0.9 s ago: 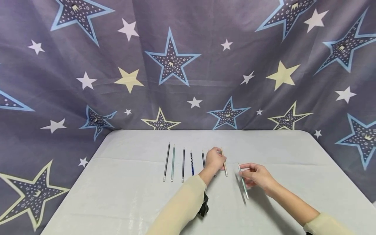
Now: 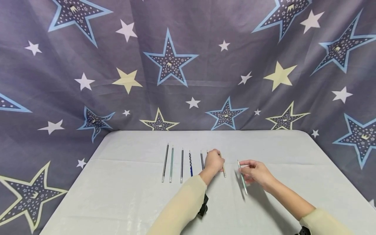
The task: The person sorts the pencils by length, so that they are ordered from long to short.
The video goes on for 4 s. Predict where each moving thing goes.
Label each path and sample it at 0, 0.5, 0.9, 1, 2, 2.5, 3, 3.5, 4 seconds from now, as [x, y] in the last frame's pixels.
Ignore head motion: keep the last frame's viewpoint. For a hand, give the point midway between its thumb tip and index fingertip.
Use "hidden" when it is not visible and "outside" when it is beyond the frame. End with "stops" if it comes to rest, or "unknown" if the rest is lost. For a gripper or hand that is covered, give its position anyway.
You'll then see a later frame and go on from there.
light green pencil: [242, 178] [241, 173] [241, 170] [241, 169] [237, 165] [234, 163] [231, 164] stops
right hand: [235, 166] [234, 161] [234, 158] [234, 158] [231, 154] [228, 154] [226, 154] stops

